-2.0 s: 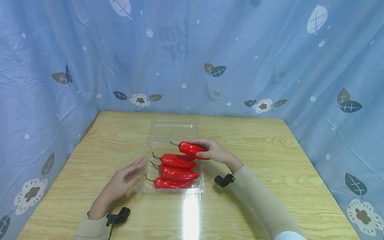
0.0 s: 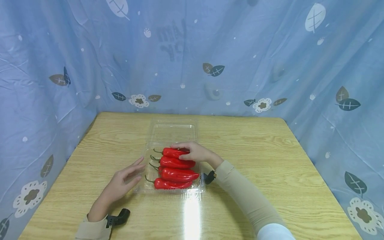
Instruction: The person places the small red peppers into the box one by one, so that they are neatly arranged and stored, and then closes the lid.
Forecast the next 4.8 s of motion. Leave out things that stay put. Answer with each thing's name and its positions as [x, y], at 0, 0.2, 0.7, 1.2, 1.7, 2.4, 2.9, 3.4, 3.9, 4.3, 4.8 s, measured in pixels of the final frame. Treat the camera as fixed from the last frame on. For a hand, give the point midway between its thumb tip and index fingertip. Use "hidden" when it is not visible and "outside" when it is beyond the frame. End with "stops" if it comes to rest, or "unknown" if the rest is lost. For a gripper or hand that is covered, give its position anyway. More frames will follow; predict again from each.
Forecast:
right hand: [175, 153] [175, 153] [177, 149] [188, 141] [199, 133] [201, 132] [200, 134] [198, 133] [199, 131] stops

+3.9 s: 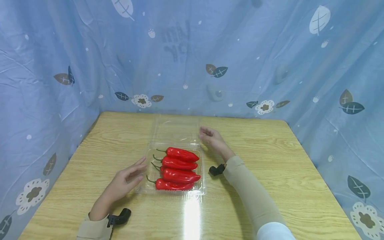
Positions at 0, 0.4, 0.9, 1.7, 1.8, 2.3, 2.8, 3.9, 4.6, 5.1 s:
clear plastic box with hinged lid: [174, 159] [174, 158] [174, 157] [174, 157] [174, 157] [173, 159] [172, 163] [172, 169] stops
left hand: [145, 173] [145, 173] [145, 173] [144, 173] [144, 173] [144, 173] [145, 173] [134, 163] [148, 175] [142, 173]
right hand: [202, 132] [202, 131] [203, 129] [205, 132] [205, 133] [205, 140] [207, 151] [204, 168] [200, 175] [204, 173]

